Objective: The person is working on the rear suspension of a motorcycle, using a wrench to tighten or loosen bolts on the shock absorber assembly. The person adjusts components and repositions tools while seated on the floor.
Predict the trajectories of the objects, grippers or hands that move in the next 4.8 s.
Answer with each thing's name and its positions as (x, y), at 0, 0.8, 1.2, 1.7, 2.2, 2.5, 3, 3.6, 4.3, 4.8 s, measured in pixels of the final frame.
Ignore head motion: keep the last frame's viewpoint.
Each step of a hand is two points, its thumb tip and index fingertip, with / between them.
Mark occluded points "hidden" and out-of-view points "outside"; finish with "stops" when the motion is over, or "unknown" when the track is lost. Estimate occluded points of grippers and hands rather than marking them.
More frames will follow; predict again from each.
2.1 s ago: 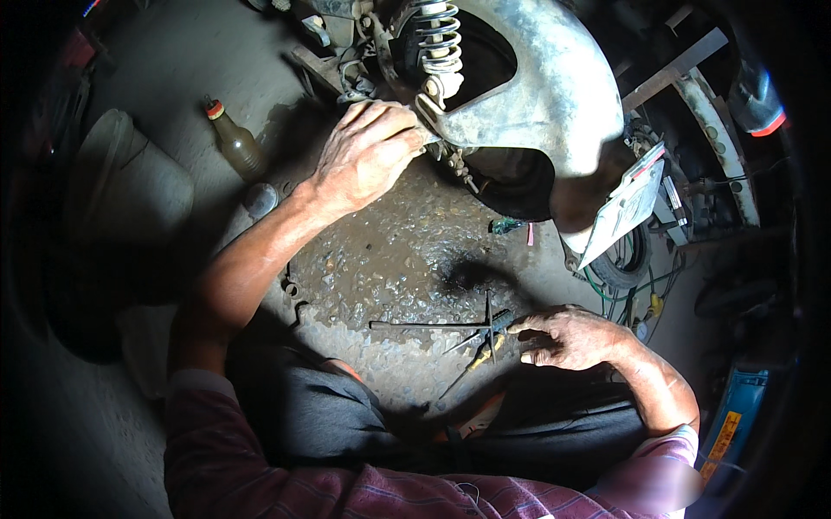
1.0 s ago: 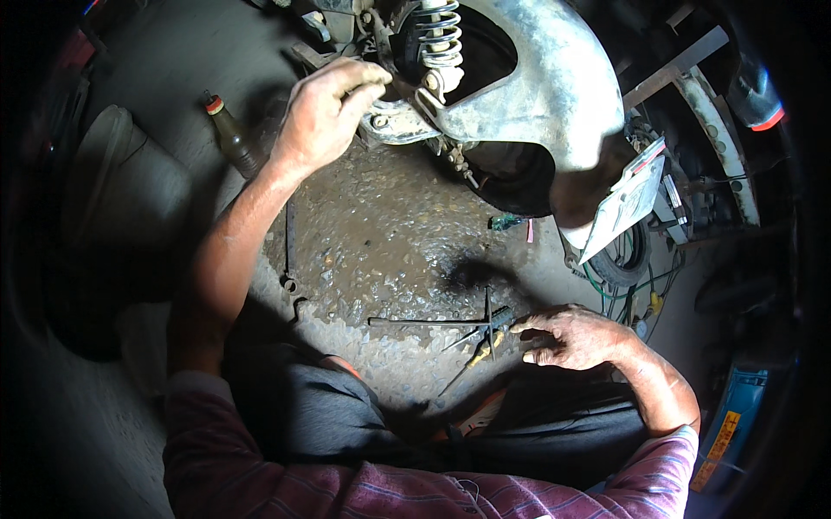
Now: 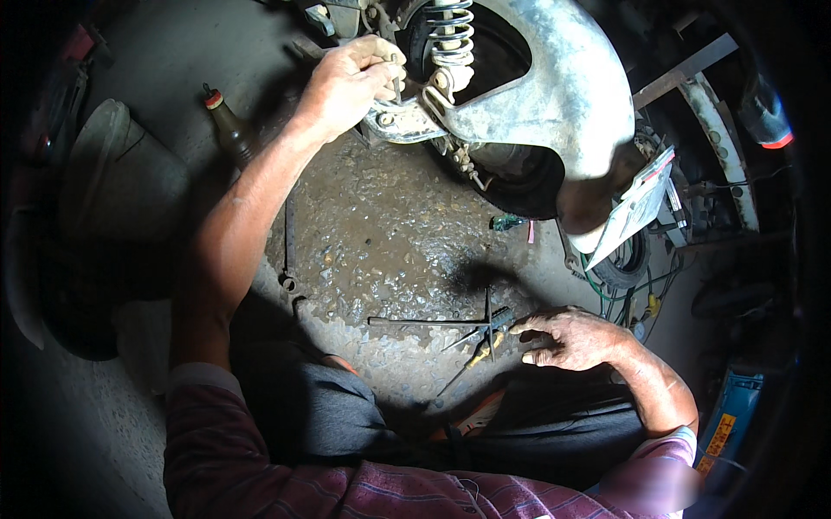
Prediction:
L-shaped metal hex key: (396, 87) (412, 95) (436, 131) (414, 112) (395, 95) (396, 94) (398, 91) hidden hidden hidden
left hand: (395, 66)/(401, 61) (404, 89)/(407, 80) (420, 136)/(425, 120) (403, 117)/(410, 110) (395, 80)/(397, 77) (389, 69)/(392, 68) (407, 78)/(406, 79) (429, 121)/(422, 98) (429, 132)/(427, 105) (432, 125)/(428, 107)
right hand: (527, 363)/(516, 333) (524, 361)/(512, 328) (527, 362)/(516, 330) (530, 365)/(517, 332) (528, 363)/(518, 333) (525, 362)/(515, 332) (525, 361)/(514, 332) (522, 354)/(510, 321) (516, 349)/(502, 319) (526, 336)/(511, 306)

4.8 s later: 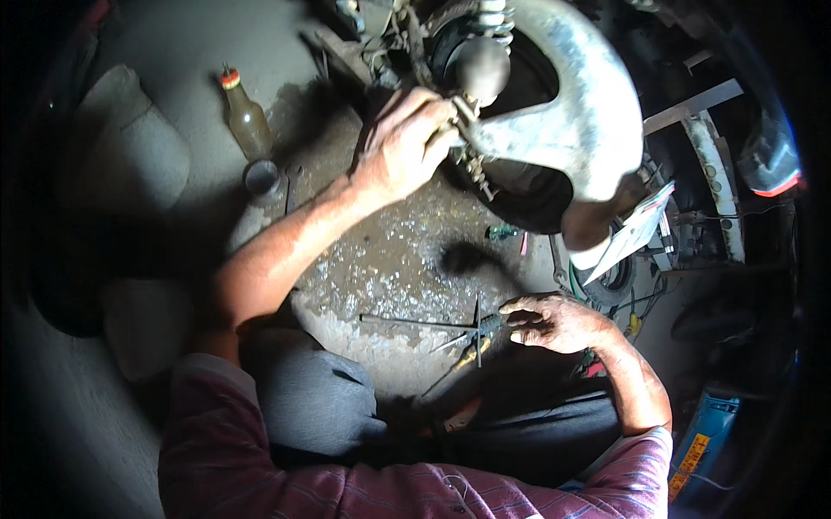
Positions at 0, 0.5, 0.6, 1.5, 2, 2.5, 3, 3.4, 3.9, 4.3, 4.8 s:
L-shaped metal hex key: hidden hidden hidden (439, 113) (452, 109) (457, 118) (457, 116) (457, 115) (456, 114) (455, 113) hidden
left hand: (453, 134)/(452, 116) (443, 88)/(444, 84) (433, 84)/(433, 86) (445, 102)/(445, 105) (453, 103)/(449, 99) (454, 108)/(454, 104) (442, 91)/(444, 95) (439, 93)/(442, 93) (454, 109)/(451, 98) (455, 106)/(451, 102) (454, 114)/(455, 105)

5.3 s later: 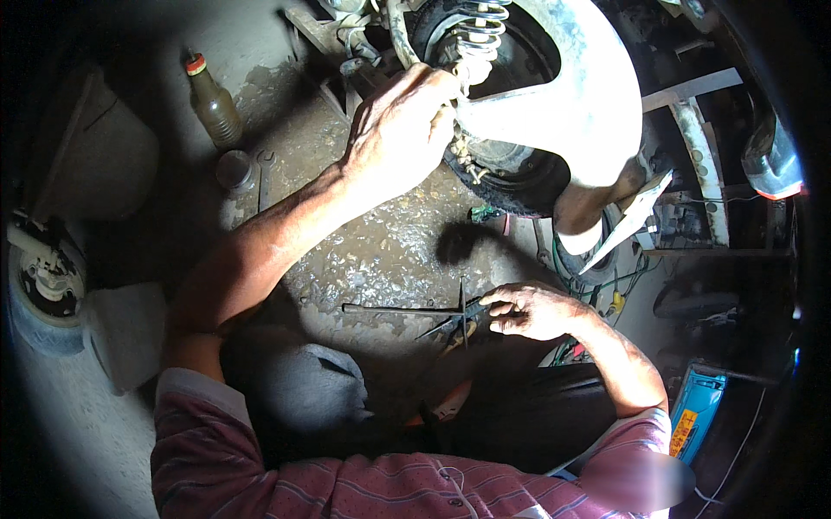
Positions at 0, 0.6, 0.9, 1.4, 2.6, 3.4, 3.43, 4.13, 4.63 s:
L-shaped metal hex key: hidden hidden hidden hidden (352, 276) (351, 299) (352, 298) (355, 244) (354, 229)
left hand: (456, 109)/(461, 92) (453, 109)/(449, 94) (440, 98)/(432, 95) (429, 103)/(413, 99) (349, 293)/(356, 280) (343, 312)/(344, 306) (343, 311)/(344, 308) (343, 262)/(347, 254) (338, 248)/(345, 241)
right hand: (496, 329)/(482, 301) (503, 343)/(491, 316) (491, 386)/(476, 353) (488, 371)/(474, 342) (446, 321)/(455, 313) (459, 236)/(465, 232) (456, 237)/(460, 234) (381, 229)/(372, 232) (382, 215)/(372, 216)

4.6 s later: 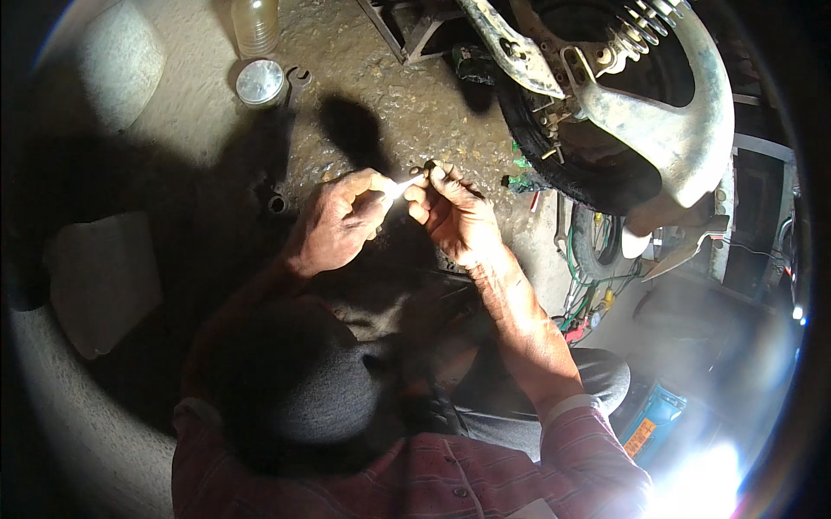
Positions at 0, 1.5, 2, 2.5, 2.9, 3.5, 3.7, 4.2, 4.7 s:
L-shaped metal hex key: (408, 183) (425, 171) (494, 119) (512, 93) (536, 84) (556, 85) (555, 83) stops
small rusty bolt: (427, 170) (458, 163) (545, 117) (558, 89) (574, 85) (589, 85) stops
left hand: (384, 202)/(393, 195) (411, 182)/(416, 198) (453, 133)/(457, 157) (478, 111)/(478, 133) (510, 96)/(500, 117) (543, 96)/(533, 114) (540, 92)/(535, 114) (540, 87)/(526, 116) (544, 84)/(541, 72)
right hand: (441, 172)/(428, 170) (465, 159)/(456, 143) (592, 148)/(576, 132) (630, 137)/(616, 133) (630, 135)/(611, 133) stops

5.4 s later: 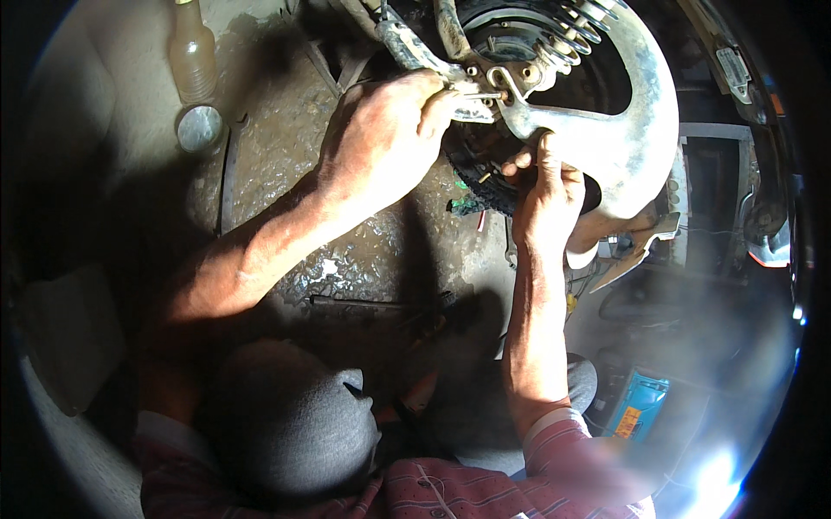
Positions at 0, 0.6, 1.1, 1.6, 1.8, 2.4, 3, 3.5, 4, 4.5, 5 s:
L-shaped metal hex key: (475, 96) (464, 93) (469, 95) (443, 102) (448, 102) (443, 105) (448, 105) (447, 99) (452, 95) (449, 97) (461, 94)
left hand: (451, 106)/(445, 94) (445, 101)/(447, 87) (438, 103)/(455, 88) (427, 106)/(442, 78) (434, 99)/(434, 135) (424, 102)/(416, 142) (441, 118)/(437, 107) (425, 102)/(420, 124) (441, 95)/(422, 104) (433, 87)/(426, 96) (452, 91)/(439, 84)
right hand: (551, 138)/(532, 140) (544, 137)/(524, 141) (466, 111)/(447, 118) (475, 89)/(470, 101) (477, 91)/(471, 98) (485, 89)/(469, 90) (491, 88)/(471, 88) (486, 90)/(472, 86) (494, 89)/(478, 88) (488, 99)/(476, 97) (484, 93)/(480, 104)

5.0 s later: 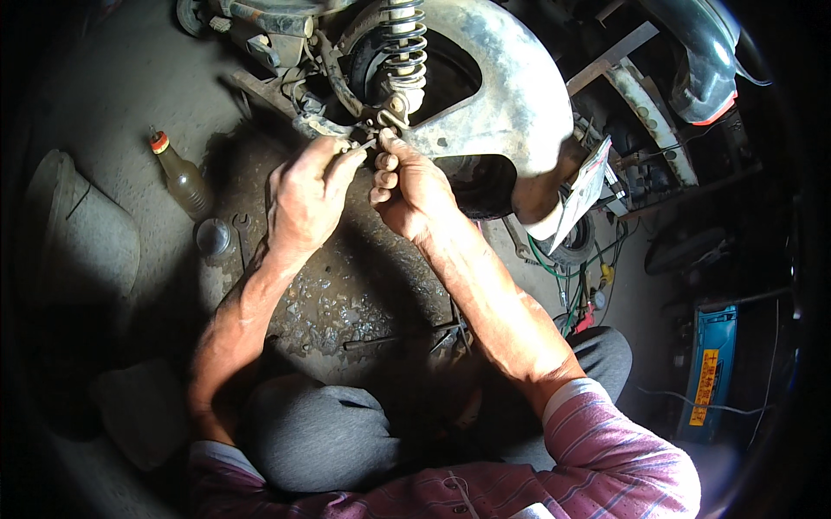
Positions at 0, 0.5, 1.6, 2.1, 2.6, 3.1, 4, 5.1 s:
left hand: (349, 150)/(343, 148) (353, 163)/(346, 168) (349, 149)/(361, 169) (350, 171)/(344, 158) (335, 152)/(338, 178) (333, 144)/(343, 165) (340, 165)/(335, 151) (361, 167)/(363, 162)
right hand: (388, 133)/(388, 143) (391, 134)/(390, 148) (391, 134)/(389, 148) (399, 305)/(393, 307) (497, 313)/(489, 304) (507, 322)/(498, 307) (501, 318)/(492, 302) (500, 316)/(491, 303)

